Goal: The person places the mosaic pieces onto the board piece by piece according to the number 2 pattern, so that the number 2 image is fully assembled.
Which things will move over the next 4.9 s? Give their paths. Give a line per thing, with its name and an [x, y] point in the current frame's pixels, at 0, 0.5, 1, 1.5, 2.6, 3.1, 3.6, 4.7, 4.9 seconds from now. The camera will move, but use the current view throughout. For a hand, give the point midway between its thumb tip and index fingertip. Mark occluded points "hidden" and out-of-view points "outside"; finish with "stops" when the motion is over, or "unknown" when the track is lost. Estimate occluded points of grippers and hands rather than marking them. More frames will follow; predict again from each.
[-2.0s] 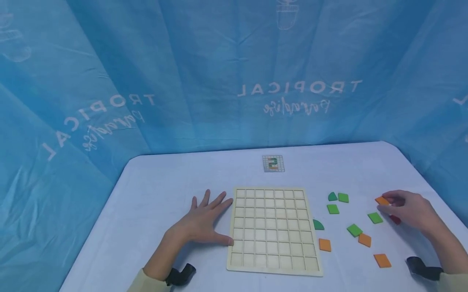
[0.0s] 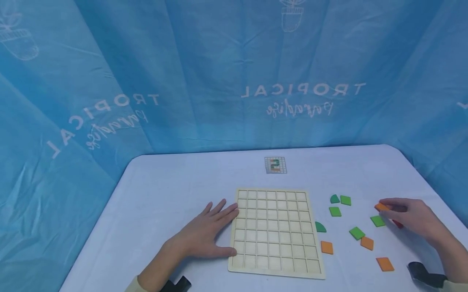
orange square tile: [382, 208] [382, 205] [364, 197] [349, 197] [295, 196] [283, 197] [273, 200] [262, 203] [262, 204]
right hand: [375, 207] [374, 204] [355, 196] [340, 196] [290, 196] [277, 197] [266, 201] [257, 204] [257, 204]

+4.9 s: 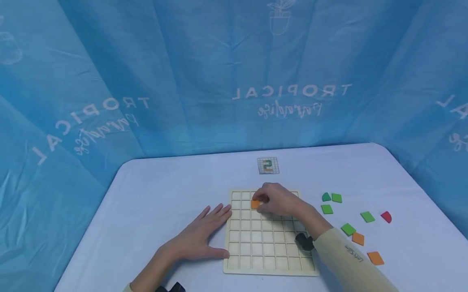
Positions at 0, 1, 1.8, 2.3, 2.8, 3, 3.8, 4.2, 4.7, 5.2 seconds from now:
right hand: [250, 205] [278, 200] [310, 202] [321, 206] [331, 215] [334, 219] [338, 229] [335, 229] [337, 228] [335, 225]

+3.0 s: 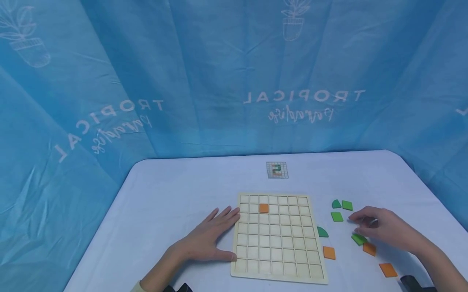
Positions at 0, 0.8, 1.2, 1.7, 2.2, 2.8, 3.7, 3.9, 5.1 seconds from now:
light green square tile: [359, 238] [357, 238] [357, 237] [358, 234] [358, 231] [349, 223] [322, 212] [315, 211] [286, 207]
right hand: [344, 226] [348, 236] [345, 237] [347, 236] [345, 232] [337, 223] [313, 212] [306, 210] [279, 206]

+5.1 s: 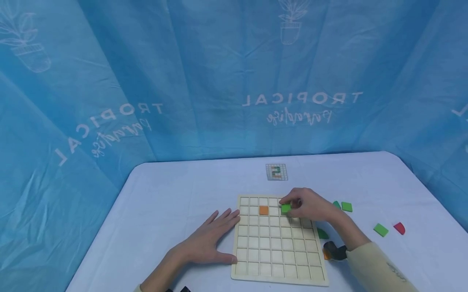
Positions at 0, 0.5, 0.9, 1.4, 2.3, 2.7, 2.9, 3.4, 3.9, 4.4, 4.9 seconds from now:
light green square tile: [286, 208] [277, 211] stops
dark green quarter-circle tile: [322, 234] [322, 234] [322, 234] [322, 234] [322, 234] [322, 234] [322, 234] [321, 234] [322, 231] [322, 226] [316, 217]
right hand: [278, 208] [269, 210] [266, 210] [267, 210] [289, 213] [304, 217] [308, 220] [312, 230] [312, 231] [313, 227] [307, 218]

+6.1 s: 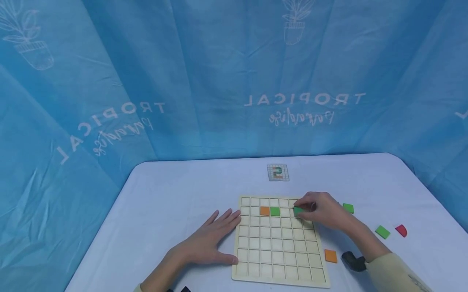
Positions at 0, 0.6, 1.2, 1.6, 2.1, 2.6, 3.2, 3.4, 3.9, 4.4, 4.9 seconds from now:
dark green quarter-circle tile: [298, 211] [289, 212] [285, 212] stops
right hand: [290, 211] [281, 213] [276, 212] [276, 212] [279, 212] [295, 211] [318, 213] [324, 217] [336, 222] [336, 228] [334, 227]

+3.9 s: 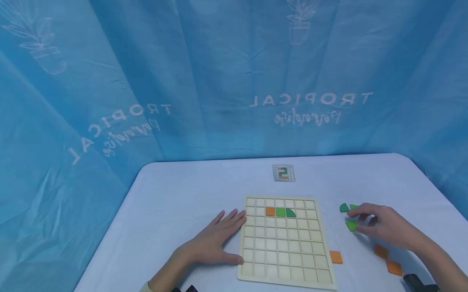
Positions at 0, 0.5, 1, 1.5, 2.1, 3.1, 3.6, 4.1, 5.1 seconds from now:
light green square tile: [352, 225] [353, 228] [353, 227] [349, 226] [336, 222] [306, 221] [294, 221] stops
right hand: [342, 223] [342, 229] [341, 228] [337, 225] [326, 222] [298, 220] [286, 221] stops

